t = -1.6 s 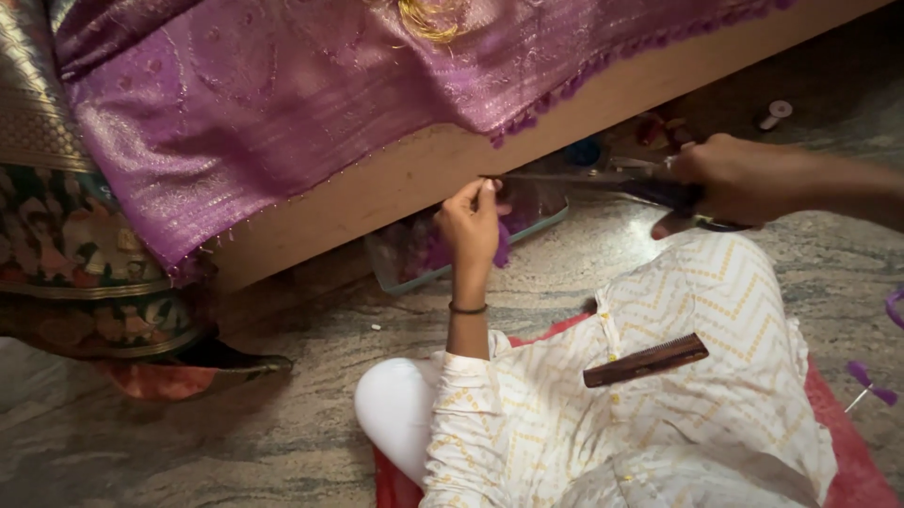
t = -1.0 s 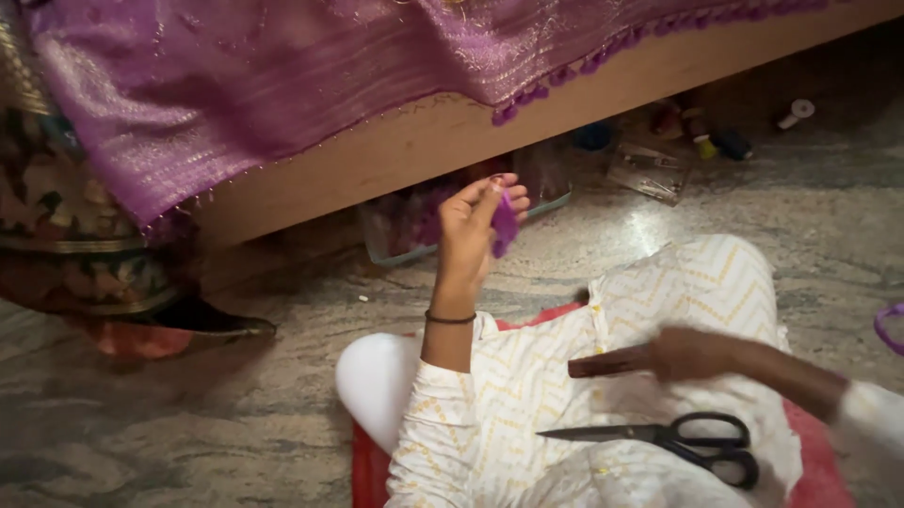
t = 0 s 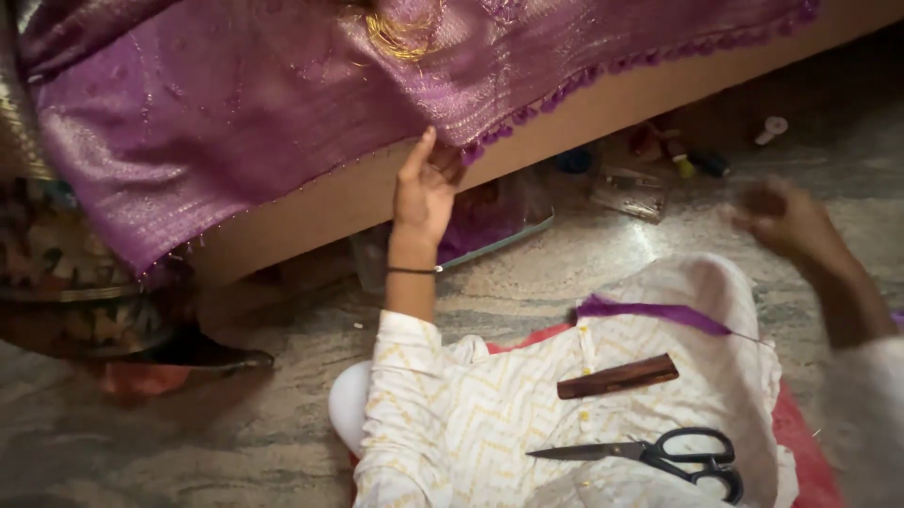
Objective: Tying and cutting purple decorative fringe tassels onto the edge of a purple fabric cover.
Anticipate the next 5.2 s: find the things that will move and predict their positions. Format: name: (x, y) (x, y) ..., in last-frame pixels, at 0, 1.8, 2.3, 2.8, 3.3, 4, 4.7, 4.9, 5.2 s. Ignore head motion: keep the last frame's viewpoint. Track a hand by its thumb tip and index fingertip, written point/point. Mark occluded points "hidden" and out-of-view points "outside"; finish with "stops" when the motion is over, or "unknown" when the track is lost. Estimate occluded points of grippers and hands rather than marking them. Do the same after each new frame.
purple thread bundle: (660, 312) (660, 312) (660, 312) (660, 312) (660, 312) (661, 299) (530, 234) (543, 229) (579, 214)
purple fabric with gold pattern: (339, 82) (390, 62) (385, 77) (377, 80) (365, 79) (345, 81) (344, 69) (338, 66) (336, 73)
left hand: (426, 139)/(438, 129) (485, 147)/(483, 137) (442, 144)/(490, 130) (450, 154)/(462, 141) (463, 151)/(450, 132) (455, 145)/(453, 144) (452, 159)/(451, 157) (452, 163)/(451, 163) (453, 162)/(455, 164)
right hand: (737, 218)/(742, 197) outside (841, 8)/(828, 3) (734, 288)/(759, 275) (755, 345)/(762, 343) (745, 341)/(760, 346) (538, 257)/(529, 258) (508, 207)/(503, 201) (481, 161)/(473, 153)

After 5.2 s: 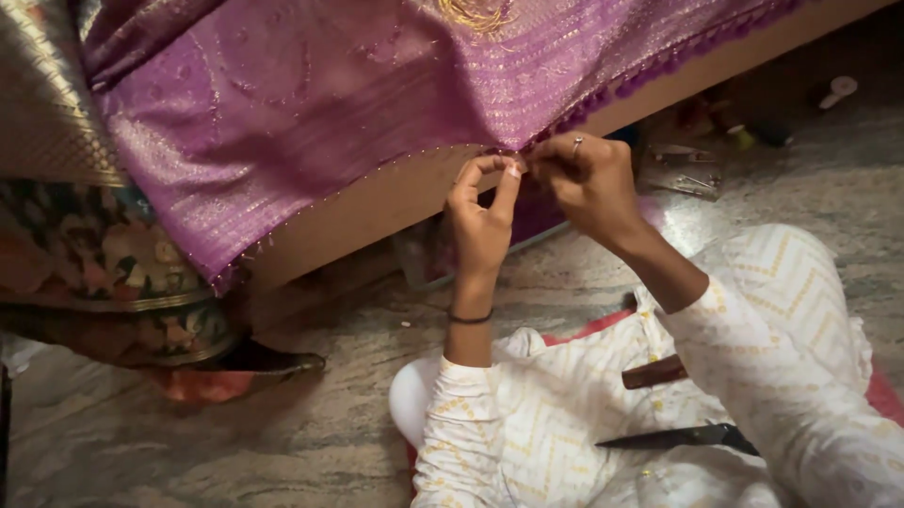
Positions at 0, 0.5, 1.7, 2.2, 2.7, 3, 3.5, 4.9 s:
purple thread bundle: (648, 214) hidden hidden (560, 228) (545, 218) (536, 211) (518, 198) (536, 223)
purple fabric with gold pattern: (410, 78) (412, 80) (417, 83) (417, 82) (421, 83) (423, 84) (416, 81) (409, 97)
left hand: (512, 165)/(512, 167) (515, 163)/(515, 165) (515, 166)/(516, 170) (517, 167)/(515, 170) (518, 170)/(514, 173) (524, 170)/(520, 170) (547, 180)/(546, 143) (523, 159)/(538, 151)
right hand: (541, 163)/(532, 155) (535, 157)/(527, 151) (534, 160)/(525, 157) (534, 162)/(527, 157) (526, 167)/(529, 167) (540, 163)/(537, 152) (560, 157)/(555, 154) (537, 115)/(533, 107)

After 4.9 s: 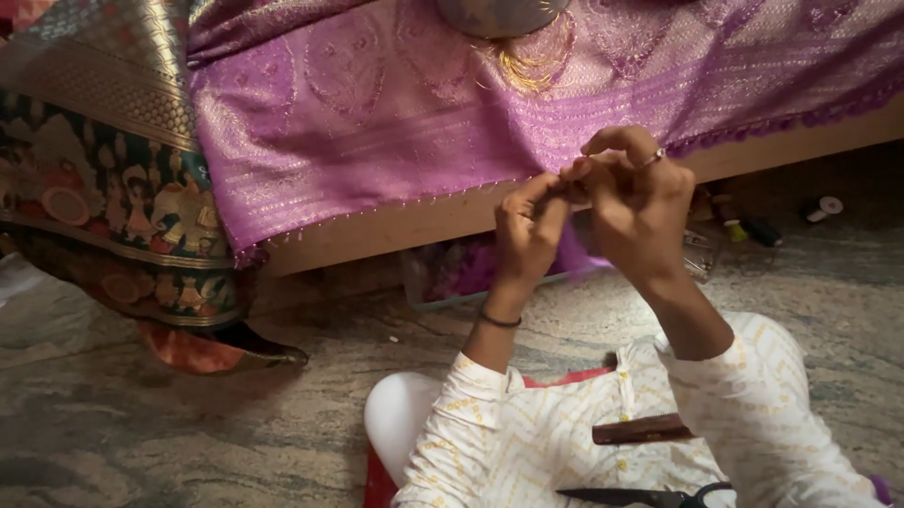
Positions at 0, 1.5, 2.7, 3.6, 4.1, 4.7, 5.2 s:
purple thread bundle: (572, 251) (562, 246) (568, 137) (570, 112) (579, 120) (582, 284) (536, 276)
purple fabric with gold pattern: (473, 120) (470, 123) (480, 114) (475, 122) (482, 121) (460, 124) (451, 128)
left hand: (560, 195)/(575, 190) (557, 188)/(577, 179) (549, 189)/(567, 198) (548, 204)/(570, 203) (548, 207)/(571, 208) (533, 218)/(519, 217) (529, 227)/(512, 235)
right hand: (586, 158)/(584, 151) (579, 156)/(569, 152) outside unknown

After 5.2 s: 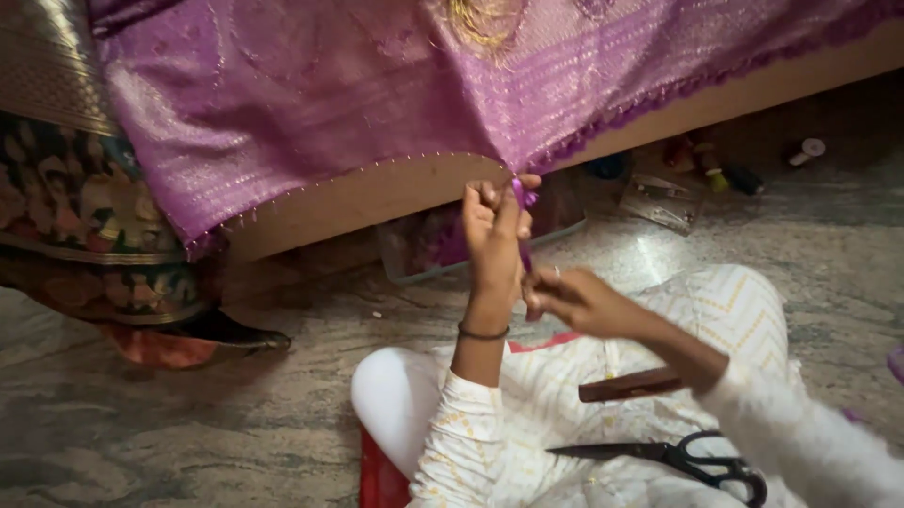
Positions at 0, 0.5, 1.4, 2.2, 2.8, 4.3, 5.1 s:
purple thread bundle: (523, 240) (518, 201) (566, 224) (529, 215) (516, 231) (536, 228) (535, 216)
purple fabric with gold pattern: (421, 82) (430, 83) (425, 75) (422, 80) (419, 85) (445, 112) (437, 73)
left hand: (513, 188)/(494, 197) (515, 195)/(498, 195) (520, 181)/(528, 178) (519, 185)/(536, 176) (502, 202)/(497, 179) (537, 172)/(552, 174) (519, 160)/(536, 161)
right hand: (533, 297)/(531, 297) (527, 174)/(517, 180) (585, 215)/(551, 230) (540, 252)/(537, 268) (520, 182)/(509, 190) (626, 285)/(617, 282) (605, 181)/(582, 167)

